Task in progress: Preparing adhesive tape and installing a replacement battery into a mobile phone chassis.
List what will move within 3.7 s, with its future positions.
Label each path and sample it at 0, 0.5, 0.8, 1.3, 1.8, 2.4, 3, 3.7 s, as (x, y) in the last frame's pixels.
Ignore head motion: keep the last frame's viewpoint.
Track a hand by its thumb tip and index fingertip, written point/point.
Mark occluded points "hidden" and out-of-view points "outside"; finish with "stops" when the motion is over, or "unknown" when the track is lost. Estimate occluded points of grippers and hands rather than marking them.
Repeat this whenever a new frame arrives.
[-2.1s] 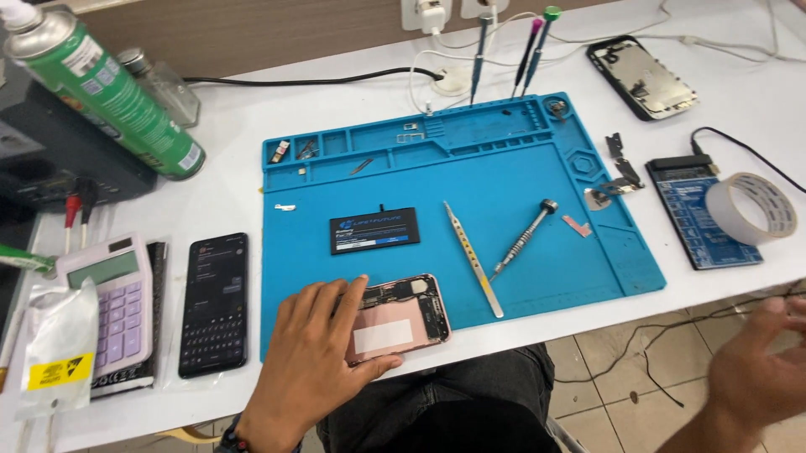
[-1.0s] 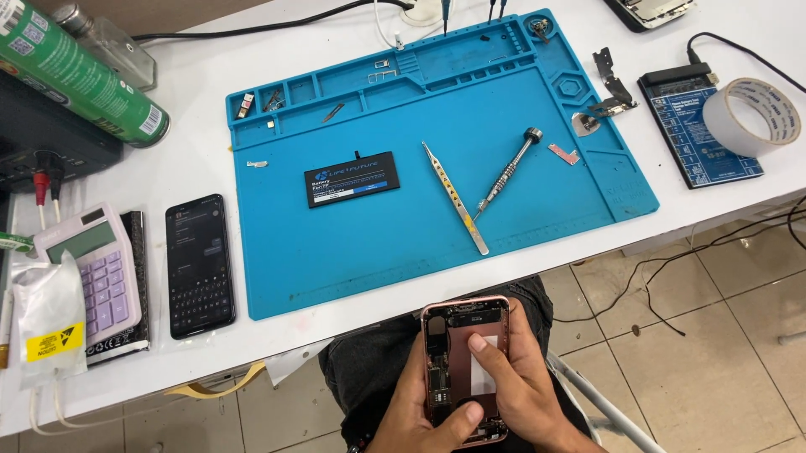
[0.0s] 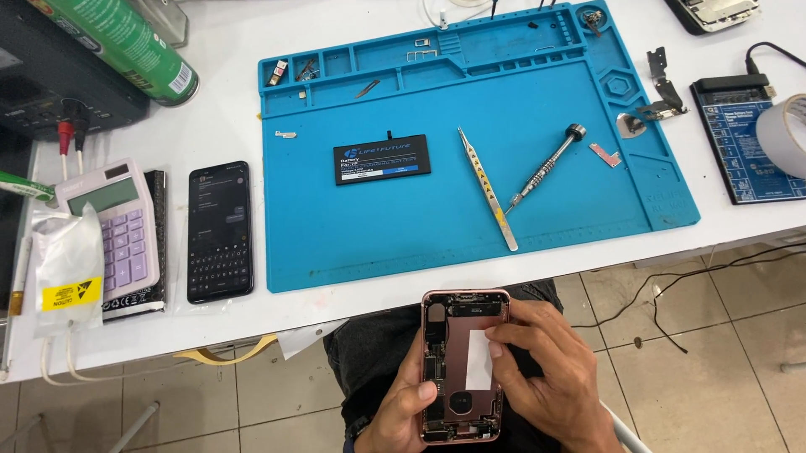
rose gold phone chassis: (463, 366) (458, 357) (458, 362) (455, 364) (451, 363) (442, 360) (449, 371) (466, 375)
white adhesive tape backing strip: (479, 360) (471, 347) (471, 353) (468, 354) (465, 353) (457, 350) (461, 360) (475, 365)
left hand: (432, 377)/(448, 310) (466, 406)/(455, 319) (475, 398)/(459, 321) (474, 410)/(459, 324) (469, 407)/(451, 325) (462, 409)/(446, 322) (468, 419)/(460, 324) (490, 427)/(471, 334)
right hand: (497, 339)/(495, 335) (481, 333)/(483, 327) (479, 333)/(481, 327) (479, 334)/(480, 328) (475, 340)/(478, 334) (471, 344)/(471, 341) (473, 346)/(472, 345) (484, 347)/(486, 343)

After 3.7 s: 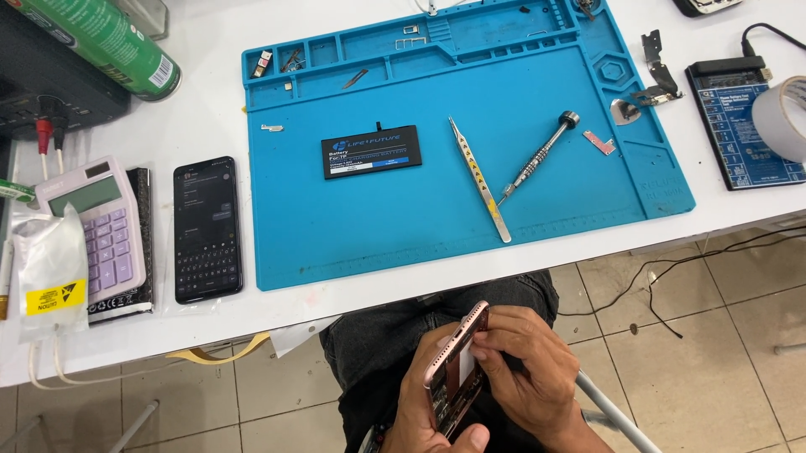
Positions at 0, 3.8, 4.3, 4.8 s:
rose gold phone chassis: (457, 374) hidden hidden (404, 338)
white adhesive tape backing strip: (467, 362) (491, 346) (489, 345) (449, 338)
right hand: (476, 343)/(478, 339) (504, 325)/(501, 320) (491, 336)/(492, 310) (457, 325)/(454, 322)

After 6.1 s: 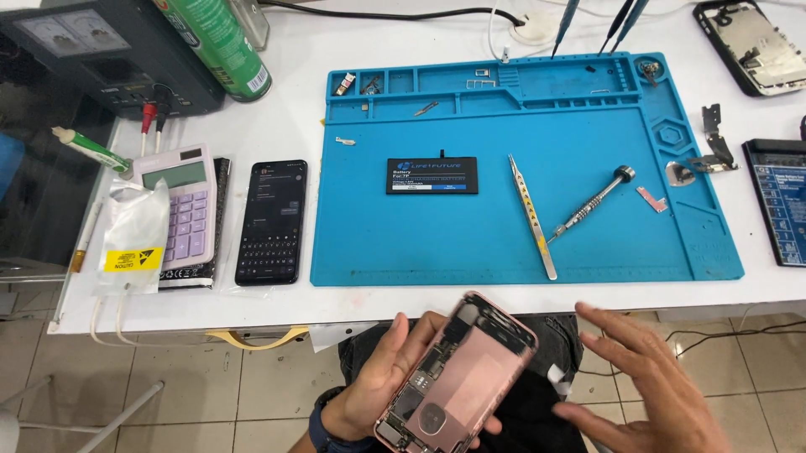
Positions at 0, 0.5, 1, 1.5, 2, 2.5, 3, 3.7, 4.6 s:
rose gold phone chassis: (455, 379) (438, 278) (433, 250) stops
black replacement battery: (432, 175) (432, 175) (432, 175) (434, 176) (430, 249) (426, 250) stops
left hand: (405, 315)/(471, 311) (396, 343)/(368, 208) (409, 281)/(379, 202) (407, 273)/(361, 201) (396, 267)/(376, 234) (386, 258)/(386, 261) (392, 264)/(391, 259) (449, 271)/(436, 251) (461, 291)/(438, 264)
right hand: (558, 409)/(582, 328) (463, 323)/(462, 220) (455, 287)/(452, 186) (456, 198)/(442, 136) (459, 288)/(460, 235) (449, 276)/(456, 241) (469, 274)/(484, 252) (460, 261)/(459, 236) (439, 217)/(435, 202)

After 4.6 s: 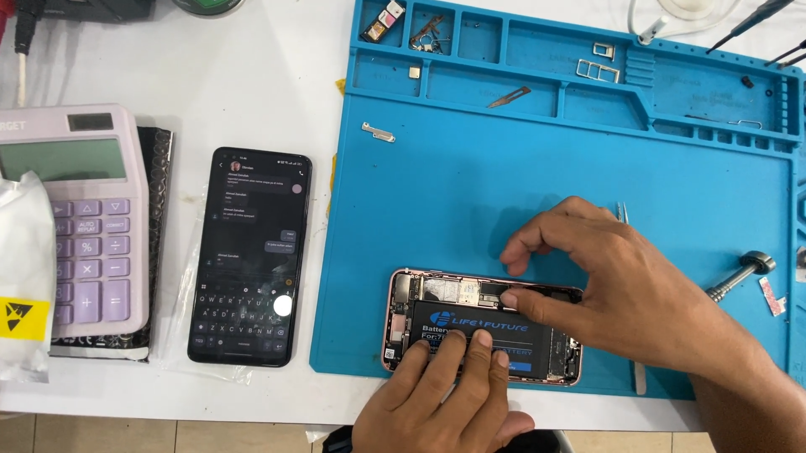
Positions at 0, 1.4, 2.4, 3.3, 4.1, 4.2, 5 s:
white phone screen assembly: outside outside outside outside (520, 273) (519, 248) (446, 262)
left hand: (540, 427)/(503, 367) outside/(514, 395) (574, 424)/(529, 347) (420, 339)/(431, 304) outside/(497, 390) outside/(465, 368) (582, 436)/(516, 388)
right hand: (514, 297)/(508, 268) (503, 312)/(505, 271) outside outside (667, 452)/(665, 400) (666, 411)/(668, 359) (605, 335)/(589, 309)

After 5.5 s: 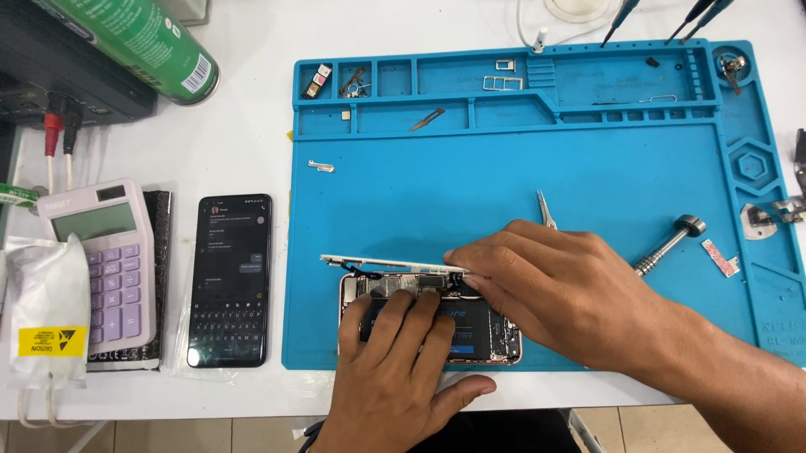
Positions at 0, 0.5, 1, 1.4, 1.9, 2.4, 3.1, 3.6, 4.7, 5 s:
left hand: (495, 386)/(448, 324) (497, 383)/(445, 291) (496, 374)/(447, 301) (497, 372)/(450, 300) (497, 374)/(448, 303) (502, 371)/(451, 288) stops

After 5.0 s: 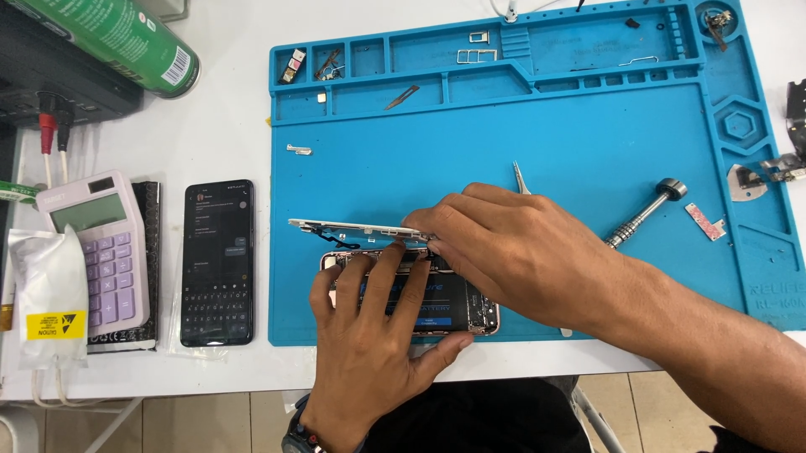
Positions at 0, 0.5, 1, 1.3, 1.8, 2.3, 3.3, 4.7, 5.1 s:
left hand: (473, 338)/(423, 262) (473, 335)/(423, 264) (466, 343)/(418, 261) (471, 346)/(420, 263) (467, 345)/(421, 264) (468, 344)/(422, 264) (463, 356)/(421, 269) (466, 340)/(420, 265) (465, 338)/(416, 264)

